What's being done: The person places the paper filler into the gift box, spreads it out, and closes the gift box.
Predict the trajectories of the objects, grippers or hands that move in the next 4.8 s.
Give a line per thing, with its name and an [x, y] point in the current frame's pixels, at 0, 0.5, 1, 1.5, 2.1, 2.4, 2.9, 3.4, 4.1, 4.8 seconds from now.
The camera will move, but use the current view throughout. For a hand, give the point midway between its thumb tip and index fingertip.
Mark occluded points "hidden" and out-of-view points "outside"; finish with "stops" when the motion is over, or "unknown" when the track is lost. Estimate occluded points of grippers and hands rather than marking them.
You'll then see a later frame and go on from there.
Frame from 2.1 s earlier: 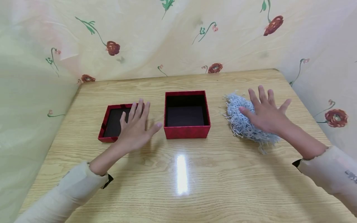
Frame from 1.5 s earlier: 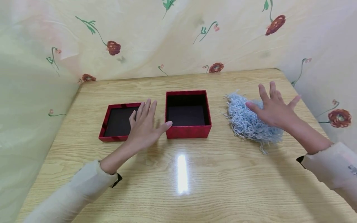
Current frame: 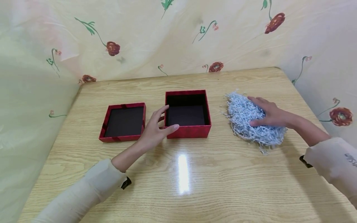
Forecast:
light blue shredded paper filler: [254, 122] [254, 122] [254, 122] [255, 120] [262, 110] [267, 99] [265, 89] [254, 78] [237, 80] [221, 85]
right hand: [255, 109] [256, 115] [260, 112] [264, 111] [271, 98] [272, 89] [270, 76] [258, 66] [241, 67] [220, 74]

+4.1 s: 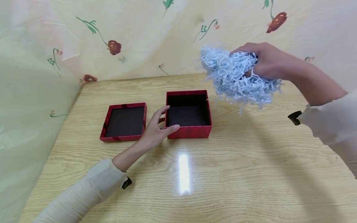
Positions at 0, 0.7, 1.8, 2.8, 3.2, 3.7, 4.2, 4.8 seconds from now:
light blue shredded paper filler: [238, 77] [221, 83] [194, 100] [184, 110] [184, 112] [184, 109] [182, 113] [181, 113]
right hand: [242, 66] [220, 73] [199, 90] [186, 104] [186, 108] [185, 103] [179, 108] [180, 116]

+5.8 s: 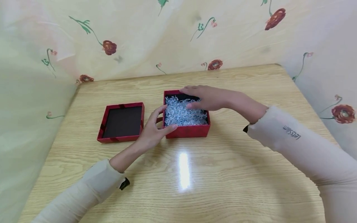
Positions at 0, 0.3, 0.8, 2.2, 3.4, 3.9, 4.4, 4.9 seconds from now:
left hand: [177, 114] [176, 114] [175, 113] [133, 103] [106, 105] [104, 110] [105, 114] [110, 117]

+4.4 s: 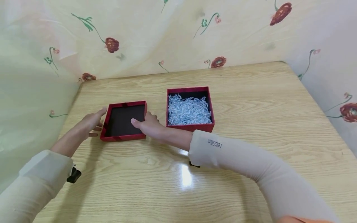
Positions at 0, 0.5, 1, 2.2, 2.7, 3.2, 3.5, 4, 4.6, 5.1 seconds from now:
red gift box lid with ribbon bow: [124, 121] [125, 121] [125, 120] [121, 108] [132, 94] [164, 87] [180, 86] [190, 86] [191, 79] [190, 78]
left hand: [108, 113] [114, 116] [115, 115] [107, 103] [119, 90] [150, 88] [165, 87] [175, 86] [175, 80] [171, 74]
right hand: [145, 117] [143, 118] [145, 119] [144, 104] [157, 89] [190, 82] [206, 81] [216, 83] [219, 77] [221, 75]

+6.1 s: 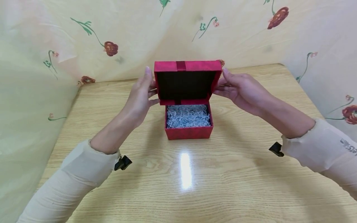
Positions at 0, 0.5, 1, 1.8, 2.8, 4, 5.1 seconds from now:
red gift box lid with ribbon bow: [187, 81] [188, 81] [191, 84] [191, 91] [191, 95] [190, 104] hidden
left hand: [164, 72] [163, 76] [165, 87] [168, 99] [168, 110] [170, 121] unknown
right hand: [221, 77] [221, 78] [225, 80] [225, 93] [225, 101] [222, 113] unknown

